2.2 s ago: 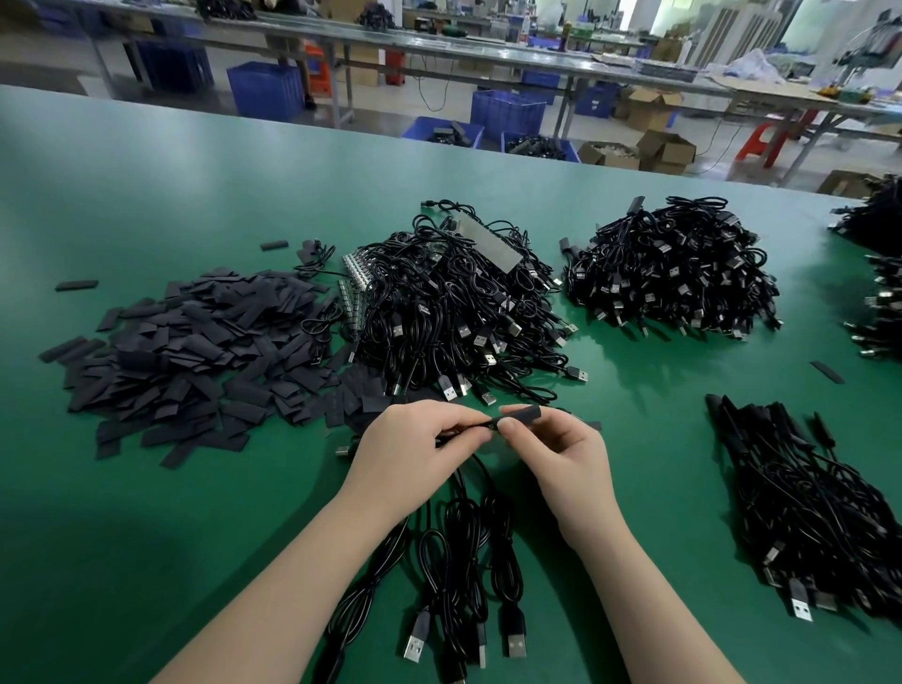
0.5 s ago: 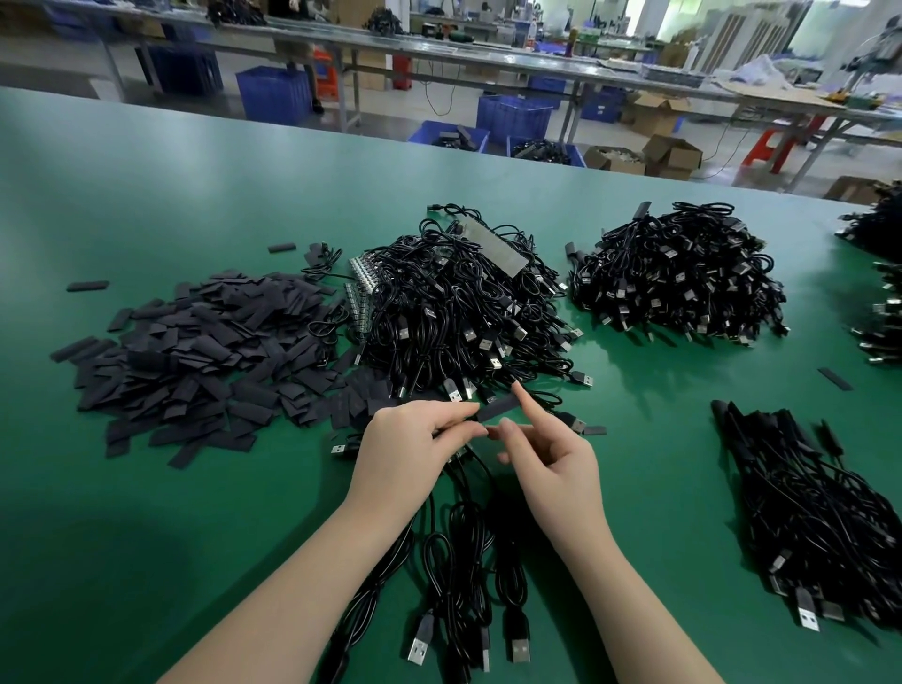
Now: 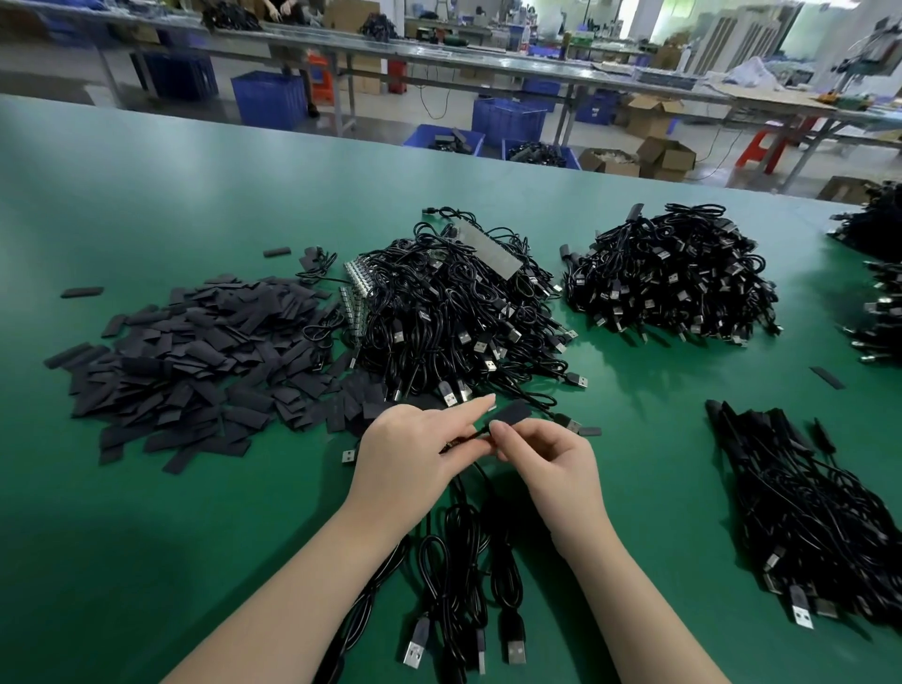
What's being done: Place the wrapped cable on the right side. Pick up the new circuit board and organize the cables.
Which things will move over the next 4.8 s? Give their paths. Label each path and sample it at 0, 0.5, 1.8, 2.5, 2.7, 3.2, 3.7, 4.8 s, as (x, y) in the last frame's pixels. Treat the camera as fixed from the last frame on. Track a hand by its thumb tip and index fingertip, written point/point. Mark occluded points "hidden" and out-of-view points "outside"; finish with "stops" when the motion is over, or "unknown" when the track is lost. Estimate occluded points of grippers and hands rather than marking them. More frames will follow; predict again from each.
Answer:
circuit board strip with black USB cables: (448, 564) (448, 564) (448, 564) (445, 560) (436, 532) (435, 537) (434, 536) (429, 575)
bundled black USB cable: (457, 443) (467, 437) (743, 434) hidden hidden hidden hidden hidden
bundled black USB cable: (503, 557) (503, 557) (503, 557) (517, 566) (514, 555) (509, 559) (507, 560) (505, 446)
flat black tape sleeve: (510, 415) (568, 397) hidden hidden hidden hidden hidden hidden
left hand: (491, 440)/(489, 389) (479, 436)/(480, 417) (447, 398)/(441, 426) (477, 423)/(465, 376) (482, 434)/(484, 417) (480, 428)/(485, 414) (486, 425)/(489, 418) (488, 413)/(461, 348)
right hand: (491, 425)/(495, 452) (544, 400)/(539, 416) (719, 425)/(739, 401) (474, 434)/(485, 417) (490, 425)/(503, 415) (489, 424)/(491, 415) (494, 421)/(497, 429) (562, 332)/(566, 335)

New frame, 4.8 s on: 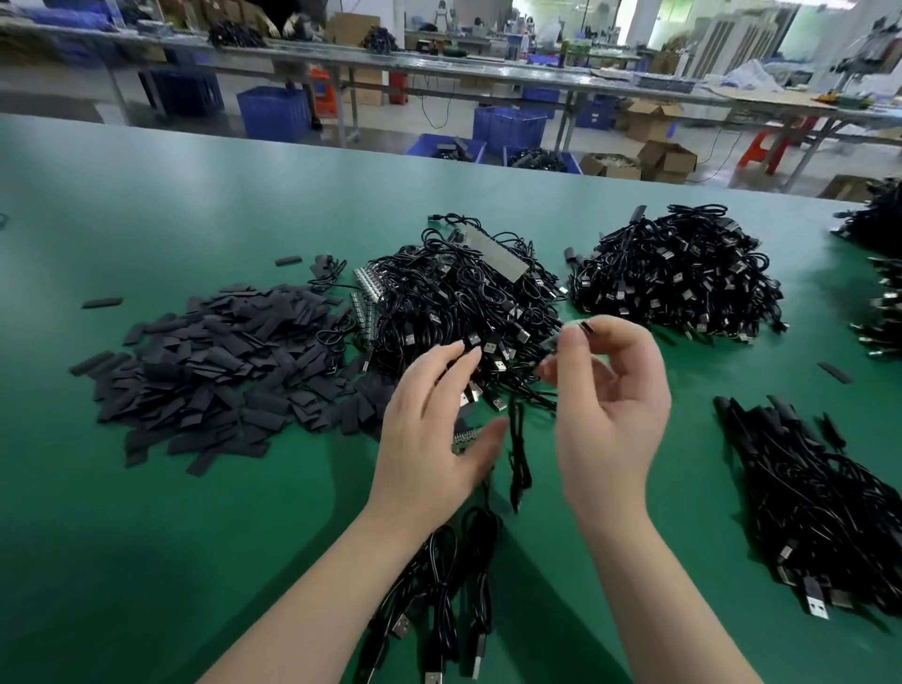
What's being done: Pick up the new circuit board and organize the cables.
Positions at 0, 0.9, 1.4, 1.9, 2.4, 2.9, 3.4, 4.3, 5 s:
bundled black USB cable: (519, 437) hidden hidden (470, 416) (460, 413) (471, 439) (464, 433) stops
flat black tape sleeve: hidden hidden hidden (521, 350) (535, 416) (515, 423) (512, 418) (537, 412) (537, 410)
right hand: (571, 327)/(576, 329) (395, 408)/(386, 365) (359, 405)/(351, 401) (505, 355)/(516, 352) (535, 413)/(547, 396) (520, 423)/(533, 413) (507, 421)/(512, 397) (525, 412)/(526, 420) (532, 414)/(537, 405)

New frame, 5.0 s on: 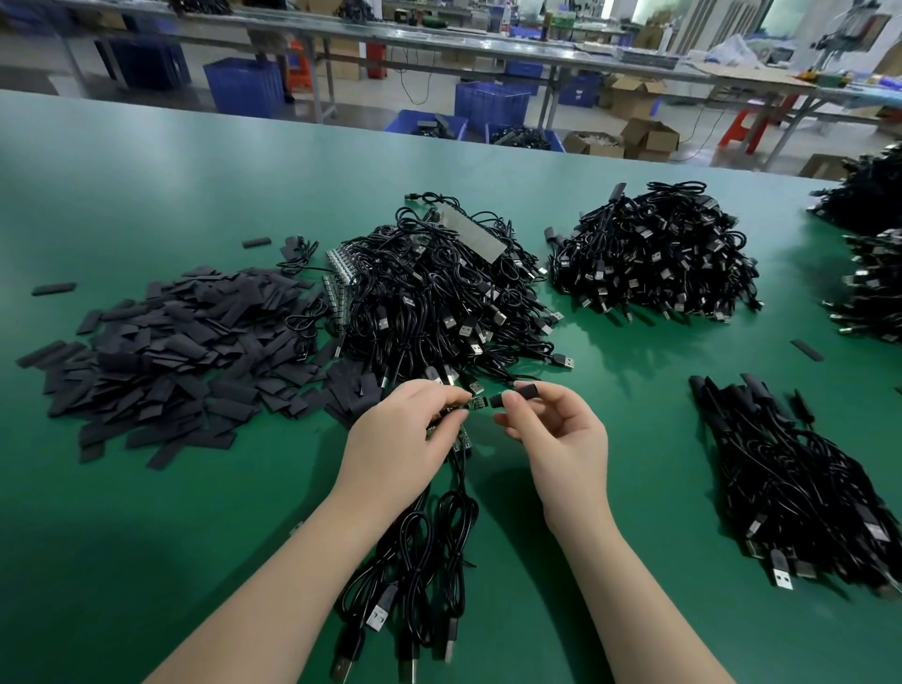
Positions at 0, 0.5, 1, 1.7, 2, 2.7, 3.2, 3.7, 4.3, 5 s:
flat black tape sleeve: (513, 395) (514, 396) (512, 397) (508, 400) (505, 402) (502, 406) (501, 405) (497, 407) (495, 409) (501, 402)
left hand: (461, 411)/(471, 396) (462, 414)/(477, 398) (469, 415)/(475, 393) (473, 424)/(482, 404) (475, 428)/(486, 401) (478, 429)/(490, 405) (479, 427)/(489, 404) (478, 429)/(485, 409) (480, 424)/(474, 404) (471, 423)/(476, 412)
right hand: (507, 398)/(513, 390) (507, 396)/(514, 398) (505, 398)/(513, 398) (497, 406)/(508, 399) (492, 408)/(499, 403) (489, 412)/(498, 409) (490, 410)/(497, 407) (487, 416)/(491, 409) (480, 414)/(487, 411) (483, 411)/(490, 401)

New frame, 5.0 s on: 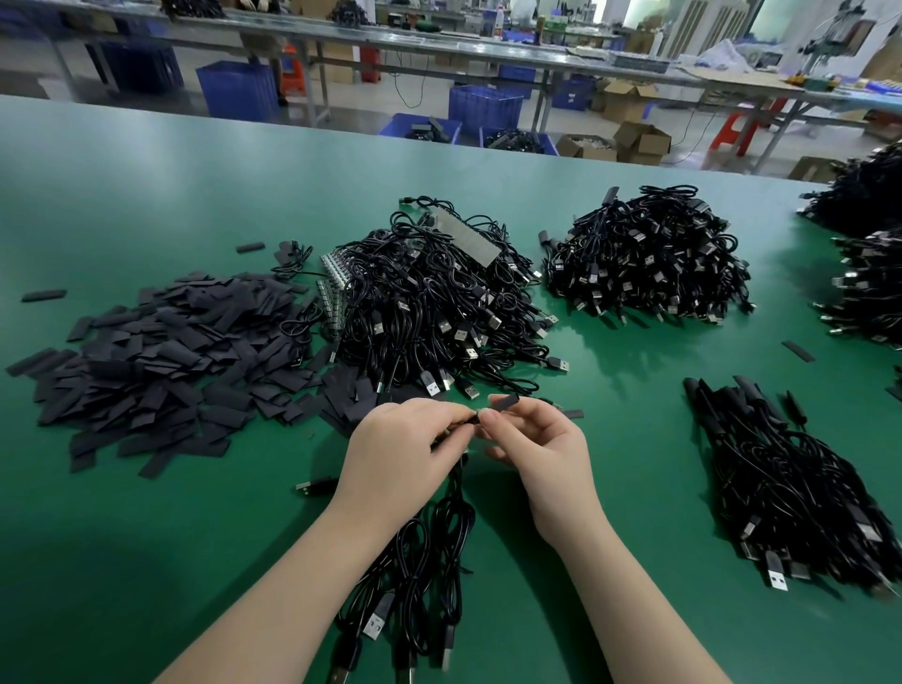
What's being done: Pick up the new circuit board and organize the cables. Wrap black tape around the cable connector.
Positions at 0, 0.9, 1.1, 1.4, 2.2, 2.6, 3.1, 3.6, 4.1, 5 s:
bundled black USB cable: (443, 436) (437, 435) (436, 428) (436, 427) (456, 434) (469, 426) (851, 382) hidden hidden hidden
flat black tape sleeve: (498, 406) (490, 396) (481, 394) (480, 393) (525, 386) (527, 385) (798, 323) hidden hidden hidden
left hand: (467, 428)/(473, 416) (468, 418)/(474, 397) (458, 417)/(465, 388) (458, 416)/(465, 389) (476, 431)/(472, 397) (469, 417)/(474, 403) (455, 405)/(472, 391) (455, 409)/(472, 396) (457, 412)/(474, 400) (421, 396)/(429, 397)
right hand: (479, 416)/(487, 405) (479, 411)/(511, 356) (469, 418)/(499, 360) (470, 418)/(500, 359) (499, 396)/(491, 408) (485, 409)/(477, 417) (822, 325)/(832, 354) (703, 424)/(779, 421) (710, 439)/(775, 414) (443, 454)/(459, 426)

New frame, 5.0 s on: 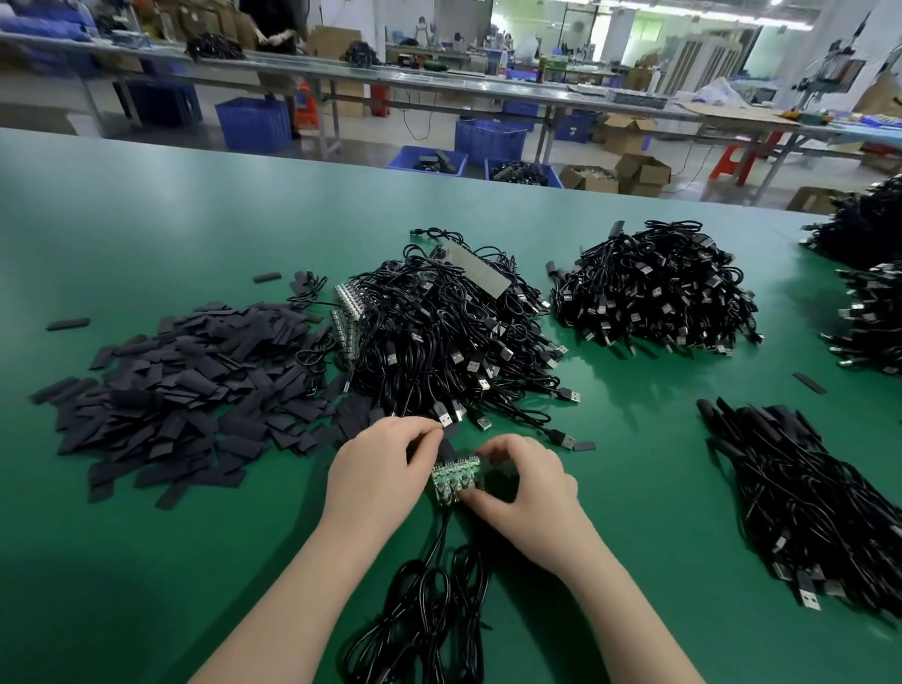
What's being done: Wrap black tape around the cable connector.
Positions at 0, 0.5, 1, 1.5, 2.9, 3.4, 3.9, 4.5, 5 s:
circuit board strip with black USB cables: (434, 585) (436, 578) (434, 568) (433, 572) (425, 546) (431, 540) (433, 534) (421, 532) (419, 540)
bundled black USB cable: (469, 585) (470, 578) (468, 568) (467, 569) (512, 452) (496, 492) (502, 472) (470, 480) (511, 449)
left hand: (435, 427)/(443, 429) (484, 460)/(482, 441) (481, 453)/(486, 440) (476, 453)/(480, 454) (437, 398)/(439, 391) (442, 404)/(449, 400) (434, 399)/(437, 397) (416, 394)/(416, 392) (425, 407)/(420, 401)
right hand: (457, 487)/(473, 458) (481, 461)/(485, 453) (490, 450)/(492, 447) (487, 449)/(493, 458) (615, 416)/(615, 419) (550, 421)/(550, 402) (602, 414)/(581, 401) (498, 451)/(507, 440) (575, 416)/(594, 391)

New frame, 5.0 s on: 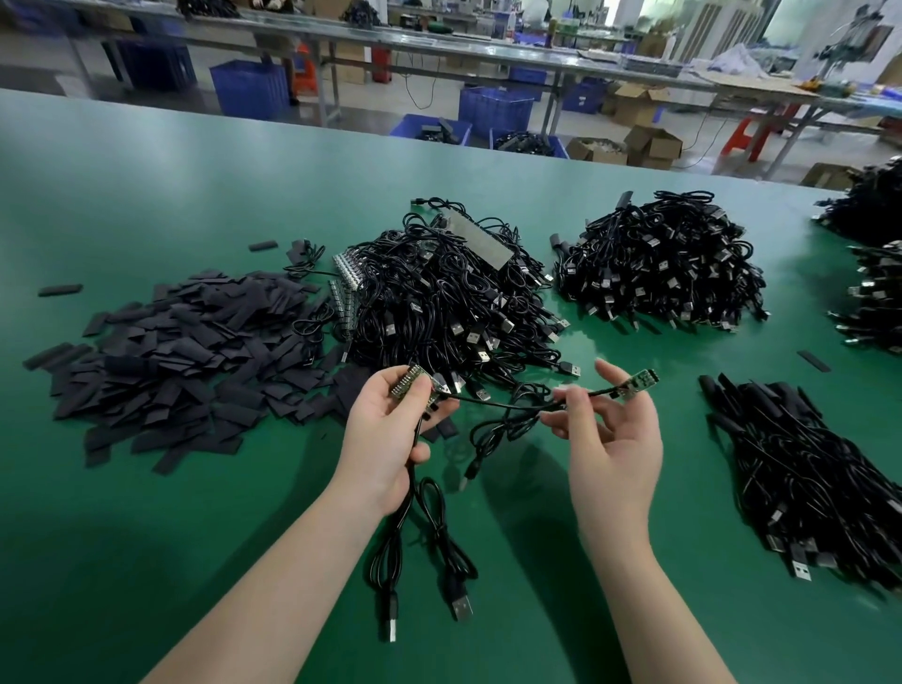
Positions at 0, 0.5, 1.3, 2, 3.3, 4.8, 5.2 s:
circuit board strip with black USB cables: (416, 508) (419, 508) (413, 511) (428, 506) (395, 602) stops
bundled black USB cable: (510, 420) (467, 448) (456, 476) (637, 494) (472, 440) hidden hidden
left hand: (424, 377)/(419, 372) (432, 376)/(431, 373) (460, 391)/(463, 386) (417, 363)/(417, 356) (499, 440)/(497, 394) unknown
right hand: (576, 388)/(596, 363) (544, 399)/(534, 390) (478, 430)/(495, 445) (645, 391)/(611, 376) (502, 413)/(500, 397) (315, 421)/(310, 414) (339, 407)/(318, 399)

